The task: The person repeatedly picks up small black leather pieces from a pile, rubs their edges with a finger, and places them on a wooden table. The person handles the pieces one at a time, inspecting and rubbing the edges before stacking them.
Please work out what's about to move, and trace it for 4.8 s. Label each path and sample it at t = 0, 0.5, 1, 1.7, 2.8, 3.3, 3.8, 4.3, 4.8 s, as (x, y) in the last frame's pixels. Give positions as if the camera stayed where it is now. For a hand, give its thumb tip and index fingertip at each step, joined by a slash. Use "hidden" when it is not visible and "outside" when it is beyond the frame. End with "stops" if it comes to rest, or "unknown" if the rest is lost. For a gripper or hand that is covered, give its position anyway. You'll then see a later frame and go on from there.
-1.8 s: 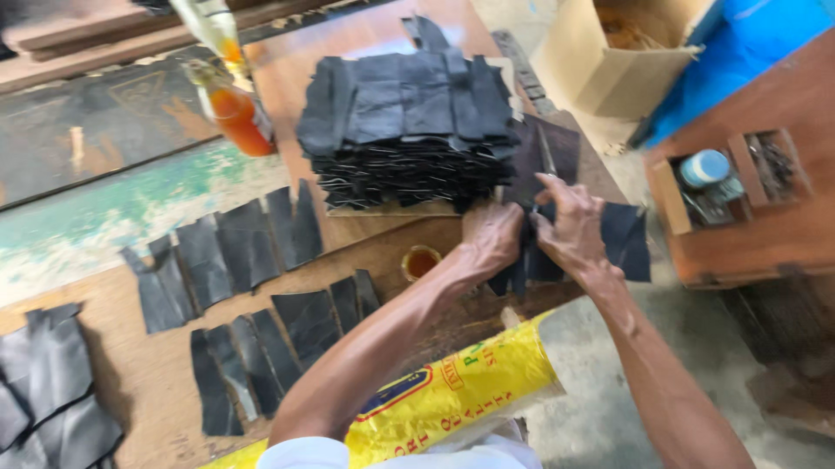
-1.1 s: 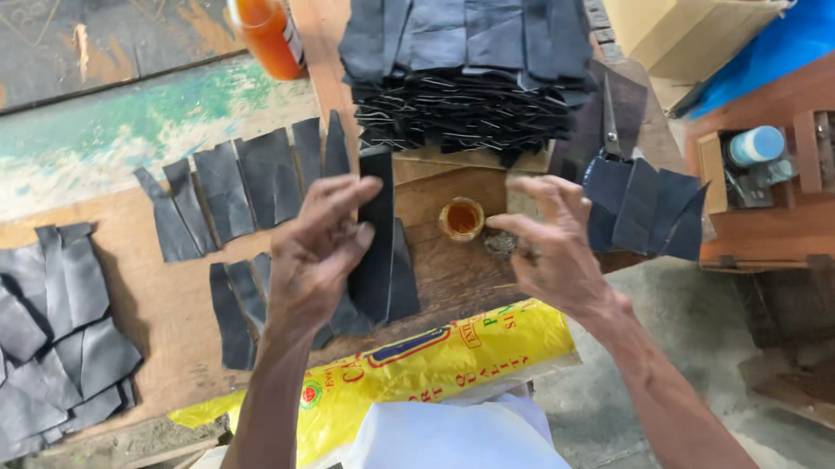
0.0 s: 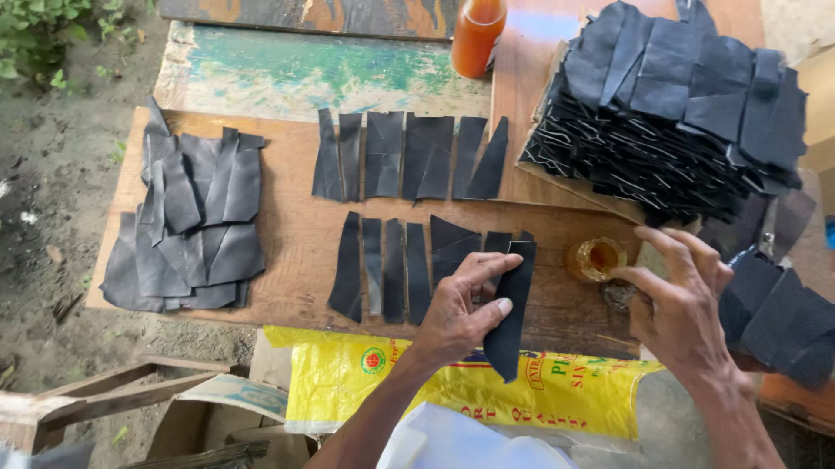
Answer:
wide black leather strip with a curved tip: (510, 309) (514, 306) (522, 312) (529, 308) (524, 297) (519, 282) (513, 263) (535, 258) (553, 253)
left hand: (508, 305)/(521, 260) (517, 308)/(525, 250) (524, 313)/(528, 248) (531, 313)/(537, 244) (526, 300)/(531, 230) (521, 286)/(519, 216) (508, 283)/(505, 229) (529, 298)/(524, 227) (550, 301)/(546, 217)
right hand: (639, 293)/(620, 277) (589, 307)/(589, 291) (554, 284)/(566, 247) (562, 281)/(564, 252) (556, 274)/(556, 252) (554, 291)/(543, 270) (637, 282)/(611, 269) (640, 285)/(621, 269) (573, 289)/(578, 245)

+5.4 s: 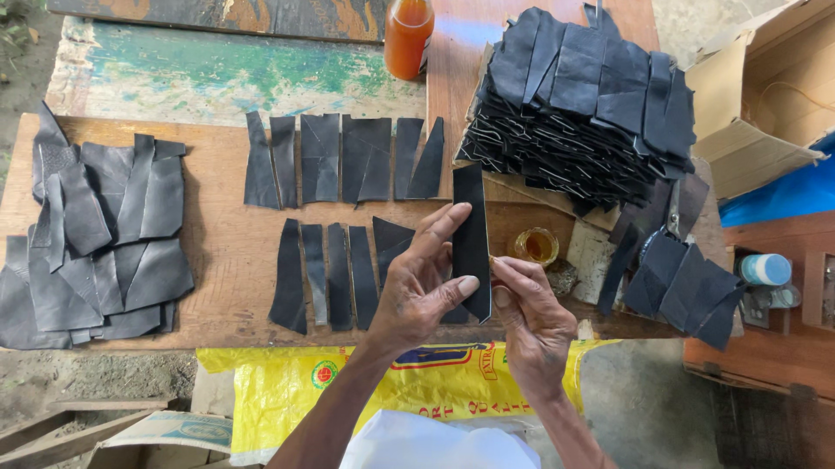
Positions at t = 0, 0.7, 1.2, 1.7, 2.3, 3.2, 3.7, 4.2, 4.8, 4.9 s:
wide black leather strip with a curved tip: (471, 241) (454, 229) (469, 270) (255, 93) (269, 59) (237, 57) stops
narrow black leather strip: (617, 270) (617, 270) (617, 270) (617, 270) (617, 270) (610, 284) (646, 297) (456, 332) (468, 311) (473, 304)
left hand: (478, 286)/(465, 207) (469, 273)/(444, 195) (463, 318)/(463, 230) (264, 132)/(244, 82) (241, 65)/(239, 37) (617, 244)/(624, 235) (671, 262)/(673, 244) (469, 306)/(475, 274) (474, 299)/(480, 262) (479, 292)/(483, 250)
right hand: (496, 295)/(498, 264) (496, 318)/(483, 310) (495, 275)/(489, 230) (516, 265)/(519, 228) (540, 280)/(538, 250) (668, 299)/(717, 265) (687, 292)/(713, 262) (566, 268)/(548, 251) (577, 268)/(558, 258) (582, 262)/(568, 257)

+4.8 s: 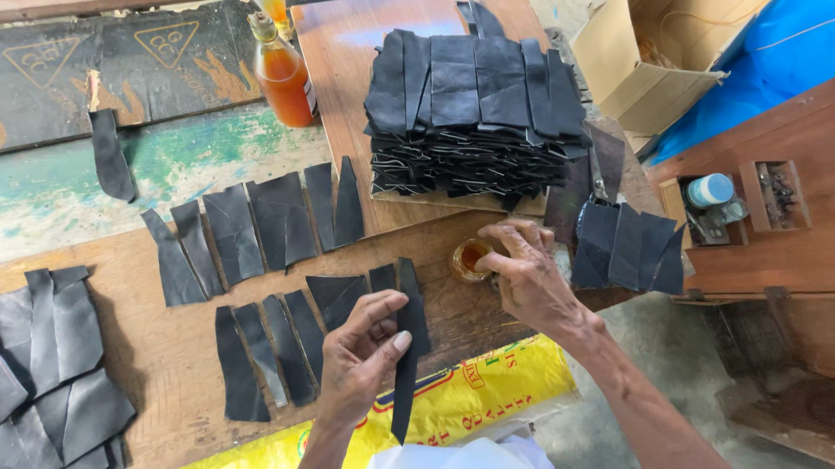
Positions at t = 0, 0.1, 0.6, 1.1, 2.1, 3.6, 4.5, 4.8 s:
narrow black leather strip: (408, 349) (409, 343) (422, 337) (421, 337) (407, 311) (376, 288) (371, 307) (372, 294)
left hand: (407, 339)/(404, 299) (408, 332)/(402, 288) (423, 332)/(400, 265) (423, 334)/(403, 269) (411, 310)/(376, 243) (394, 312)/(331, 231) (376, 309)/(340, 260) (369, 301)/(340, 267)
right hand: (503, 271)/(483, 267) (505, 266)/(489, 266) (441, 308)/(439, 261) (436, 308)/(433, 260) (435, 330)/(425, 302) (407, 357)/(401, 298) (505, 284)/(481, 280) (504, 265)/(484, 280)

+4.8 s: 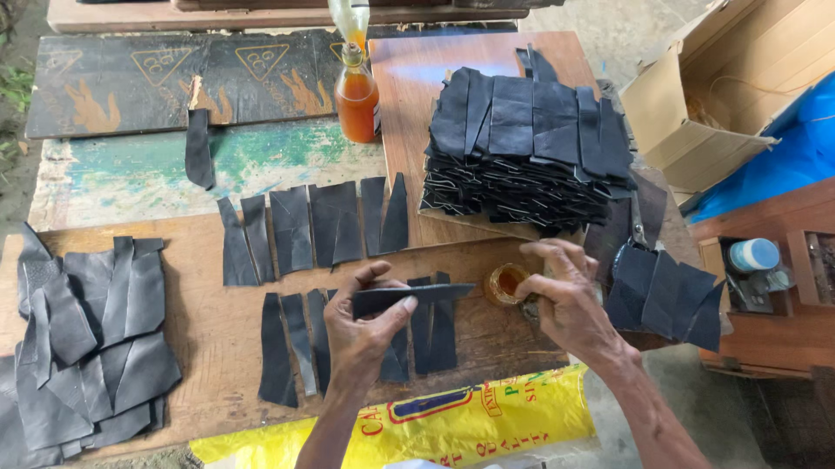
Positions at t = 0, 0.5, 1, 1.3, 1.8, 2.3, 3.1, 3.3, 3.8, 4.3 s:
narrow black leather strip: (412, 296) (454, 284) (461, 307) (461, 310) (448, 295) (441, 283) (412, 253) (404, 253) (363, 249) (234, 153)
left hand: (410, 301)/(387, 266) (435, 309)/(414, 276) (453, 342)/(453, 276) (453, 345)/(453, 275) (444, 330)/(438, 259) (440, 321)/(426, 248) (431, 308)/(385, 225) (423, 306)/(376, 225) (389, 285)/(329, 228) (247, 296)/(212, 249)
right hand: (541, 287)/(520, 298) (482, 279)/(515, 231) (470, 294)/(487, 250) (469, 296)/(476, 254) (462, 304)/(457, 283) (461, 314)/(449, 304) (441, 342)/(445, 311) (445, 338)/(452, 294) (410, 325)/(436, 281) (251, 103)/(254, 31)

